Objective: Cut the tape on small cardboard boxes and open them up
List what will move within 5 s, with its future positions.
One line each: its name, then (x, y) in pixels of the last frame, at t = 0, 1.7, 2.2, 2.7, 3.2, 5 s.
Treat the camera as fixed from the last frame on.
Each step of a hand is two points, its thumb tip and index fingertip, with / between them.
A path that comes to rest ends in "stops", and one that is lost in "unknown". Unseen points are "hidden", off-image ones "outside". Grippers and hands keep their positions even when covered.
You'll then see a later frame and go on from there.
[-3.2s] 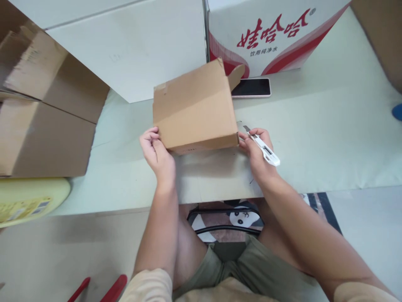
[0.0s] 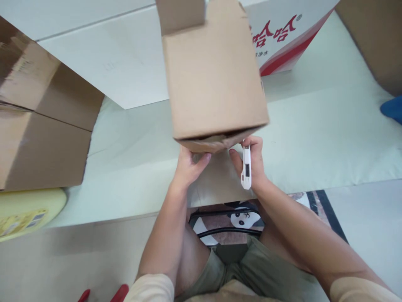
white utility knife: (247, 165) (230, 178) (234, 177) (233, 179) (259, 160) (255, 144)
small brown cardboard box: (214, 84) hidden (183, 94) (183, 97) (178, 105) (214, 127)
right hand: (230, 152)/(241, 147) (215, 170)/(211, 168) (215, 170)/(210, 167) (215, 170)/(212, 171) (242, 147)/(244, 147) (230, 149)/(245, 137)

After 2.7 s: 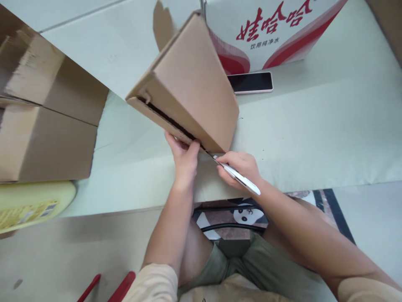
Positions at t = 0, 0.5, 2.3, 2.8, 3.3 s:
white utility knife: (237, 175) (266, 156) (261, 139) (262, 135) (285, 141)
small brown cardboard box: (187, 88) (182, 96) (219, 120) (218, 115) (213, 111)
left hand: (197, 136)/(176, 123) (180, 138)/(181, 137) (177, 130)/(153, 125) (181, 130)/(163, 128) (164, 130)/(153, 126)
right hand: (219, 166)/(216, 167) (248, 142)/(250, 142) (235, 144)/(251, 132) (238, 144)/(253, 128) (257, 146)/(268, 132)

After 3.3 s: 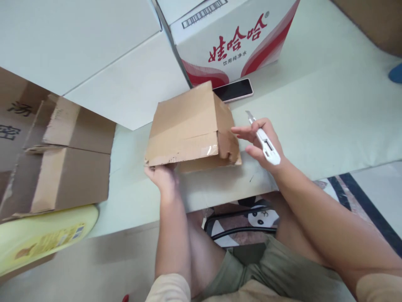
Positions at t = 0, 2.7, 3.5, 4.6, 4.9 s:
white utility knife: (264, 141) (233, 128) (66, 190) (224, 190) (269, 287)
small brown cardboard box: (190, 130) (250, 46) stops
small brown cardboard box: (63, 178) (63, 178) (78, 188) (185, 192) (190, 190)
left hand: (160, 149)/(152, 146) (145, 167)/(144, 184) (85, 216)/(94, 227) (130, 174)/(129, 179) (130, 169)/(127, 176)
right hand: (239, 150)/(250, 135) (206, 131)/(213, 134) (72, 194)/(55, 191) (204, 175)/(203, 169) (236, 229)/(216, 233)

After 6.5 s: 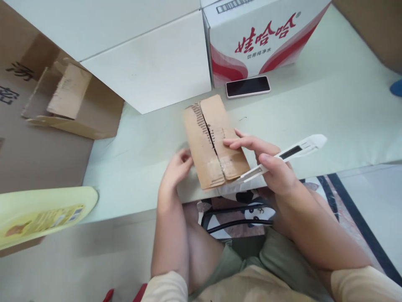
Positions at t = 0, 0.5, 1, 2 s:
white utility knife: (283, 158) (287, 181) (272, 195) (280, 147)
right hand: (255, 159)/(230, 152) (249, 163)/(246, 161) (239, 173)/(239, 179) (263, 132)/(266, 131)

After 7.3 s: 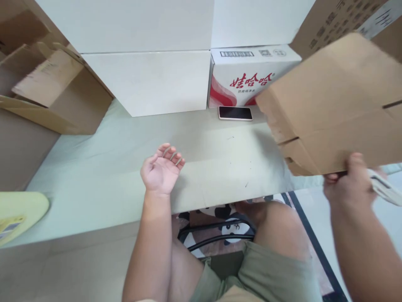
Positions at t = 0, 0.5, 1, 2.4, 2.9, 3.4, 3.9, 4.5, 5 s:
white utility knife: (383, 186) (340, 108) (107, 120) (257, 177) (264, 169) (272, 204) (240, 240) (231, 166) (223, 171)
small brown cardboard box: (333, 109) (299, 73) stops
small brown cardboard box: (57, 92) (57, 92) (57, 92) (198, 161) (198, 156) (198, 150) (187, 158) (202, 160) (202, 160)
left hand: (157, 154)/(164, 147) (149, 154)/(156, 151) (85, 179)/(96, 175) (173, 148)/(167, 143) unknown
right hand: (326, 153)/(299, 158) (281, 103)/(270, 104) (109, 128)/(92, 121) (239, 167)/(239, 156) (244, 165)/(241, 160) (241, 202)/(226, 202) (220, 262)/(209, 248) (205, 159)/(206, 156) (201, 162)/(202, 159)

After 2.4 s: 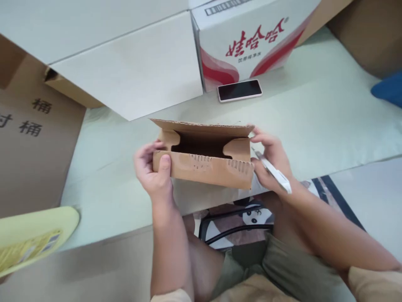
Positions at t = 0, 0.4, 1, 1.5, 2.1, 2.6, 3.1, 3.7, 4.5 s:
white utility knife: (273, 171) (283, 156) (298, 212) (257, 257) (235, 165) (226, 171) (265, 179) (250, 152) (226, 159)
small brown cardboard box: (204, 155) (203, 150) (202, 143) (193, 154) (208, 153) (208, 154) (209, 153) (181, 141) (181, 140)
right hand: (249, 160)/(246, 147) (256, 155)/(251, 150) (252, 214)/(235, 211) (233, 290)/(220, 264) (202, 160)/(204, 155) (198, 163)/(201, 159) (225, 167)/(226, 174) (236, 137)/(235, 136) (207, 171)/(221, 149)

